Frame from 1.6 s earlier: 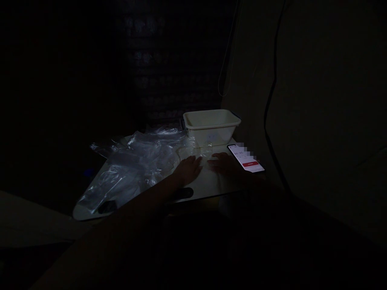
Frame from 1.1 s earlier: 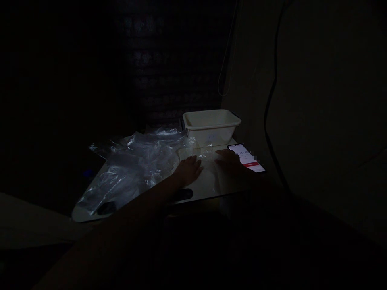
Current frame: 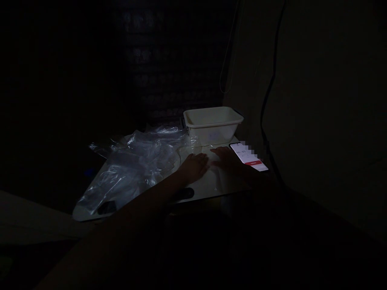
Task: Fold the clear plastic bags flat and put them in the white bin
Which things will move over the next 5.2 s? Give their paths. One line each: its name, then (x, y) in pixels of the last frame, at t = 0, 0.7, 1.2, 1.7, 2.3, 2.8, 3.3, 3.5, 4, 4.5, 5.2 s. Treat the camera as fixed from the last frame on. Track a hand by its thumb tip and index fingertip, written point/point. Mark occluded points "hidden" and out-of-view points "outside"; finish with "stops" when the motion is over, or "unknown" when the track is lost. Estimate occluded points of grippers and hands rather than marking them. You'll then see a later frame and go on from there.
clear plastic bag: (210, 164) (211, 164) (212, 165) (212, 164) (204, 164) (201, 159) (204, 156) (203, 155) (201, 158) (201, 160) (203, 161)
left hand: (208, 168)/(208, 160) (210, 170)/(209, 162) (210, 171)/(209, 161) (211, 169)/(210, 159) (185, 160)/(182, 161) (181, 159)/(178, 163) (187, 161)/(185, 160) (188, 164)/(188, 158) (190, 165)/(194, 156) (194, 164)/(194, 157) (198, 173)/(199, 162)
right hand: (210, 163)/(210, 151) (213, 174)/(213, 154) (215, 185)/(211, 160) (216, 171)/(212, 160) (228, 164)/(216, 164) (225, 164)/(218, 161) (224, 163)/(219, 161) (223, 162)/(218, 162) (203, 154)/(201, 153) (208, 155)/(204, 152) (208, 155)/(203, 151)

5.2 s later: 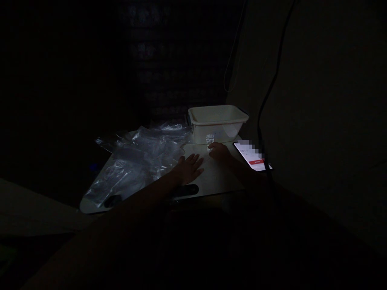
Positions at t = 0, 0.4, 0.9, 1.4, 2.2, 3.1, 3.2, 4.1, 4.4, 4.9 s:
clear plastic bag: (207, 159) (208, 159) (208, 161) (208, 162) (208, 161) (211, 162) (213, 162) (220, 167) stops
left hand: (203, 170)/(203, 160) (205, 172)/(205, 160) (205, 174)/(205, 161) (204, 176)/(208, 164) (202, 176)/(205, 164) (206, 180)/(208, 163) (207, 186)/(209, 164) (214, 177)/(219, 173) (211, 196)/(220, 173) (216, 177)/(218, 180)
right hand: (212, 153)/(207, 149) (213, 152)/(212, 147) (209, 155)/(209, 143) (209, 154)/(210, 143) (209, 154)/(209, 144) (216, 153)/(214, 147) (222, 154)/(219, 148) (239, 160)/(230, 155) stops

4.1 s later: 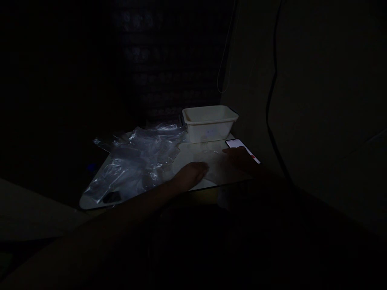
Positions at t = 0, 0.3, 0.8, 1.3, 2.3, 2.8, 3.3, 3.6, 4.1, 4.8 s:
clear plastic bag: (213, 164) (212, 164) (212, 163) (206, 149) (204, 157) (205, 159) (204, 160) (205, 159) (208, 158) (214, 160)
left hand: (206, 172)/(211, 169) (204, 190)/(212, 168) (208, 172)/(210, 175) (194, 144)/(196, 151) (192, 163)/(191, 165) (192, 165)/(192, 167) (191, 162)/(191, 167) (193, 164)/(192, 160) (192, 156)/(191, 153) (206, 163)/(204, 156)
right hand: (230, 156)/(222, 152) (227, 158)/(220, 154) (227, 157)/(220, 153) (220, 159)/(215, 153) (220, 158)/(224, 164) unknown

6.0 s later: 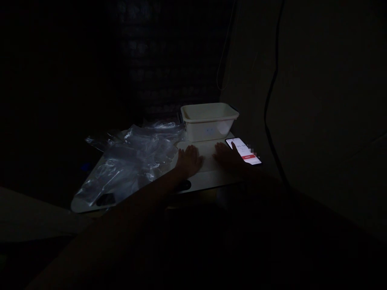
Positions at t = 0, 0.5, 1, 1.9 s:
left hand: (203, 159)/(197, 150) (205, 163)/(200, 153) (206, 164)/(196, 152) (216, 171)/(213, 173)
right hand: (215, 156)/(213, 150) (207, 160)/(205, 153) (214, 159)/(212, 153) (223, 149)/(221, 143)

